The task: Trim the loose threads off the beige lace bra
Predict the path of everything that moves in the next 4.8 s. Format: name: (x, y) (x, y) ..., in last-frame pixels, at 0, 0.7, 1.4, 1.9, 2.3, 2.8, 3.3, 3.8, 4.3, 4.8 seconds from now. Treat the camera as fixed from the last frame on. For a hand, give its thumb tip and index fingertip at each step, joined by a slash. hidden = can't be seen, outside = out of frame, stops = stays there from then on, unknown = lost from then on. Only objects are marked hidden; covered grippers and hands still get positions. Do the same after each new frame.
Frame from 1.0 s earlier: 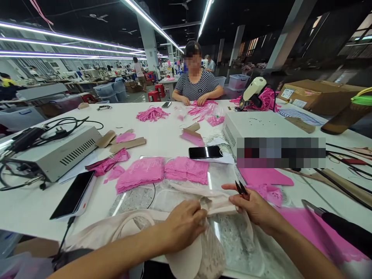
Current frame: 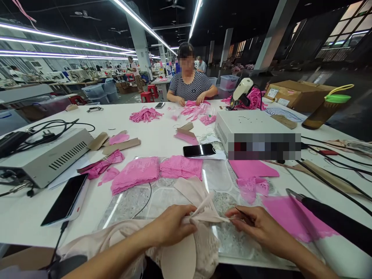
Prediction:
beige lace bra: (186, 242) (203, 221) (191, 248) (196, 235) (196, 234) (193, 241) (188, 235) (186, 235) (191, 234) (191, 233)
orange-handled thread snips: (244, 217) (239, 203) (227, 199) (219, 197) (214, 198) (221, 225) (217, 256) (216, 223) (216, 200) (214, 197)
left hand: (192, 227)/(204, 218) (194, 230)/(202, 226) (193, 217)/(192, 222) (194, 210)/(200, 215) (184, 211)/(183, 194) (188, 208)/(190, 209) (188, 213)/(190, 206) (188, 219)/(191, 205) (188, 218)/(193, 206) (188, 216)/(196, 203)
right hand: (229, 217)/(226, 220) (223, 200)/(234, 214) (206, 196)/(213, 204) (208, 206)/(210, 206) (210, 199)/(211, 201) (214, 221)/(206, 220) (220, 238)/(204, 234) (213, 239)/(201, 236) (206, 198)/(212, 206) (210, 196)/(208, 197)

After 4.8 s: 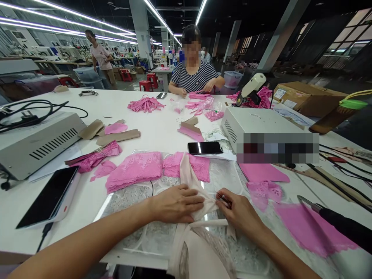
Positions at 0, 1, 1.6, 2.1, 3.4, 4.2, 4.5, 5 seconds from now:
beige lace bra: (199, 242) (204, 247) (204, 245) (207, 245) (197, 249) (194, 255) (195, 255) (193, 258)
orange-handled thread snips: (224, 201) (223, 224) (223, 224) (224, 225) (221, 278) outside (215, 270) (219, 264)
left hand: (196, 222)/(204, 207) (202, 233)/(203, 206) (202, 225)/(203, 216) (206, 222)/(213, 209) (207, 234)/(216, 206) (203, 236)/(216, 207) (204, 236)/(216, 207) (203, 241)/(215, 209)
right hand: (219, 200)/(217, 200) (235, 221)/(213, 206) (236, 221)/(215, 206) (236, 221)/(215, 206) (232, 253)/(210, 240) (220, 264)/(205, 247) (227, 252)/(207, 230) (230, 255)/(205, 237)

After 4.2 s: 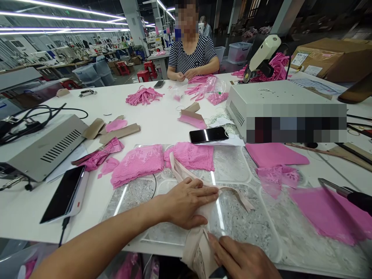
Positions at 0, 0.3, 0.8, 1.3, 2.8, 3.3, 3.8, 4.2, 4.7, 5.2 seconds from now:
beige lace bra: (198, 244) (199, 244) (198, 247) (211, 251) (216, 247) (216, 248) (216, 243) (213, 240) stops
orange-handled thread snips: (219, 273) (222, 255) (223, 250) (247, 186) (248, 181) stops
black electric cutter wand with metal tip: (357, 200) (357, 200) (357, 200) (357, 200) (357, 200) (352, 203) (346, 206) (318, 185) (311, 181) (308, 184)
right hand: (225, 253)/(209, 237) (233, 241)/(211, 220) (237, 242)/(209, 227) (256, 195)/(249, 177) unknown

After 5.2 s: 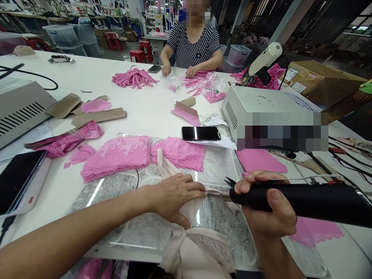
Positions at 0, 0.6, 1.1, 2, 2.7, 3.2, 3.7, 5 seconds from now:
beige lace bra: (195, 245) (196, 247) (195, 249) (197, 247) (196, 250) (196, 251) stops
black electric cutter wand with metal tip: (305, 201) (303, 200) (299, 203) (315, 208) (294, 207) (288, 212) (284, 212) (279, 215)
right hand: (268, 190)/(261, 181) (267, 191)/(259, 181) (265, 192)/(259, 182) (271, 196)/(263, 187) (262, 199)/(253, 190) (263, 203)/(252, 194) (258, 206)/(249, 197) (259, 210)/(248, 199)

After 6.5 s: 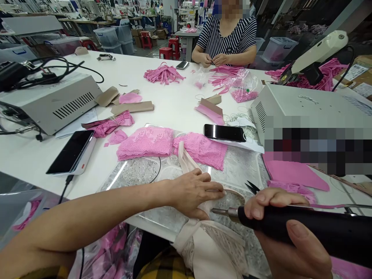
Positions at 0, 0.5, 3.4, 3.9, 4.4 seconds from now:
beige lace bra: (208, 242) (209, 242) (212, 254) outside outside
left hand: (210, 221)/(225, 196) (209, 221)/(225, 196) (187, 216)/(183, 216) (172, 242)/(160, 223) outside/(154, 260)
right hand: (294, 223)/(277, 206) (284, 220)/(272, 207) unknown

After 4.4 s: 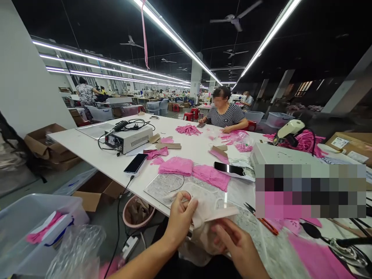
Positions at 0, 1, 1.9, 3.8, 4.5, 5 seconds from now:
beige lace bra: (205, 226) (202, 239) (204, 234) (203, 220) (181, 204) (165, 198)
left hand: (198, 199)/(189, 202) (197, 207)/(192, 209) (193, 209)/(192, 210) (184, 216)/(197, 200) unknown
right hand: (218, 227)/(212, 227) (221, 238)/(214, 254) (205, 231)/(209, 243) (202, 249)/(194, 243) (183, 195)/(185, 195) (202, 201)/(202, 208)

